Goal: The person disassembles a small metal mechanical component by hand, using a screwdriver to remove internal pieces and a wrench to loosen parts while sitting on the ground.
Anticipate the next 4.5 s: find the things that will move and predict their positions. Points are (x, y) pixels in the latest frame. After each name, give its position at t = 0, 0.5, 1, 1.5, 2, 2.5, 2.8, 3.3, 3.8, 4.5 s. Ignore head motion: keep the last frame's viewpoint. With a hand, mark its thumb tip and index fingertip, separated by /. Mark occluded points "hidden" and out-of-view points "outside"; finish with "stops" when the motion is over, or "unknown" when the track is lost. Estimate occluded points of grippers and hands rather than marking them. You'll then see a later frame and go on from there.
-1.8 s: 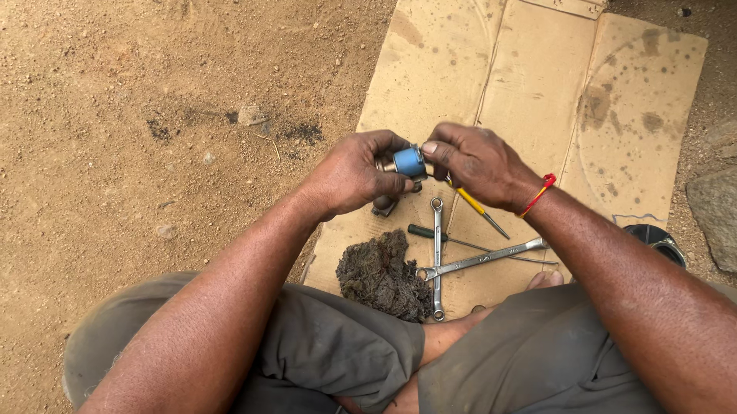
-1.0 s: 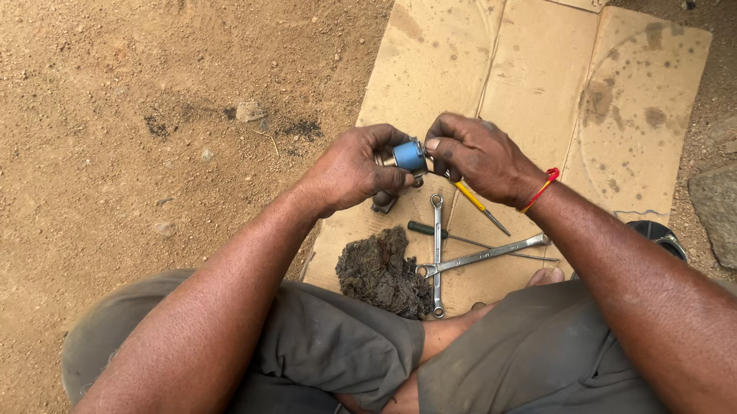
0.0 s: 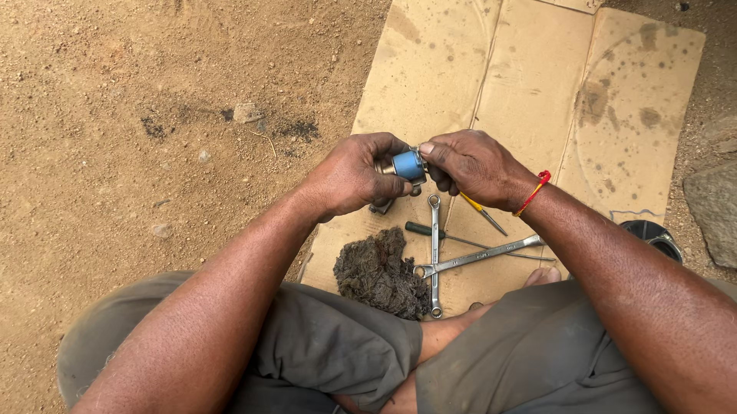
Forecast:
blue and metal mechanical component: (404, 166) (404, 163) (406, 157) (410, 163) (401, 163) (412, 152) (386, 164) (365, 171) (355, 171) (360, 188)
short silver ring wrench: (435, 256) (435, 256) (435, 256) (435, 256) (435, 256) (435, 256) (435, 256) (457, 227) (435, 179) (431, 175)
long silver ring wrench: (481, 255) (481, 255) (481, 255) (481, 255) (481, 255) (481, 255) (481, 255) (481, 255) (454, 228) (442, 207)
thin screwdriver with dark green handle: (458, 239) (458, 239) (458, 239) (458, 239) (458, 239) (458, 239) (458, 239) (453, 251) (442, 240) (418, 194)
left hand: (410, 191)/(410, 160) (409, 189)/(410, 156) (409, 182)/(410, 150) (412, 189)/(406, 162) (401, 189)/(390, 156) (421, 171)/(415, 142) (393, 192)/(379, 151) (368, 177)/(362, 181) (354, 185)/(347, 160) (357, 194)/(349, 181)
right hand: (424, 146)/(433, 172) (429, 150)/(435, 167) (433, 147)/(438, 164) (420, 188)/(415, 149) (415, 173)/(416, 155) (430, 139)/(425, 131) (425, 216)/(461, 231) (441, 186)/(454, 195) (439, 137)/(433, 147) (429, 172)/(436, 165)

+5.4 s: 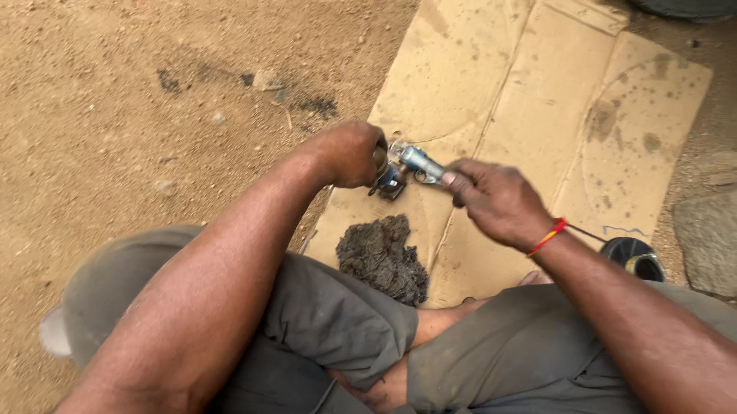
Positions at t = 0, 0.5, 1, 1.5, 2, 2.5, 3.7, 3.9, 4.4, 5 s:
blue and metal mechanical component: (385, 171) (384, 170) (386, 169) (388, 175) (387, 173) (395, 168) (393, 171) (395, 169) (400, 173) (402, 175)
short silver ring wrench: (441, 174) (456, 179) (455, 165) (450, 179) (456, 189) (463, 173) (454, 186) (460, 179) (467, 176) (466, 176)
left hand: (378, 163)/(379, 155) (378, 165)/(375, 156) (381, 162)/(380, 157) (375, 167)/(373, 162) (384, 163)/(376, 161) (381, 169)/(375, 162) (389, 173)/(377, 163) (386, 170)/(376, 164) (392, 176)/(377, 172) (395, 172)/(380, 172)
right hand: (448, 182)/(447, 176) (464, 188)/(453, 162) (468, 180)/(449, 150) (456, 186)/(439, 161) (468, 188)/(446, 165) (467, 185)/(447, 163) (468, 191)/(446, 171) (463, 187)/(444, 163) (478, 183)/(460, 164) (475, 182)/(460, 163)

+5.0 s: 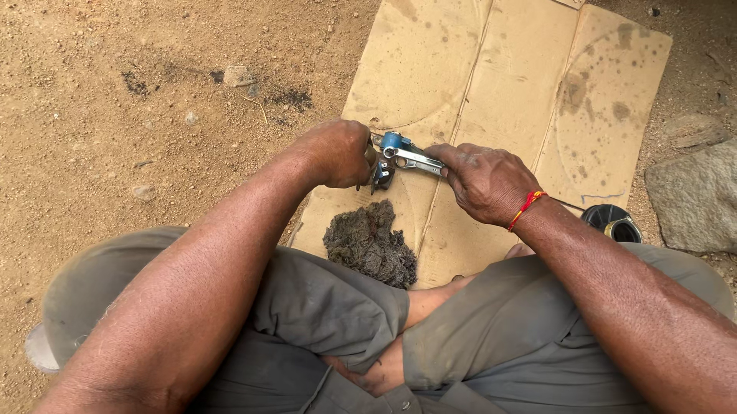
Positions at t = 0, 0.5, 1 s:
short silver ring wrench: (434, 163) (438, 142) (437, 165)

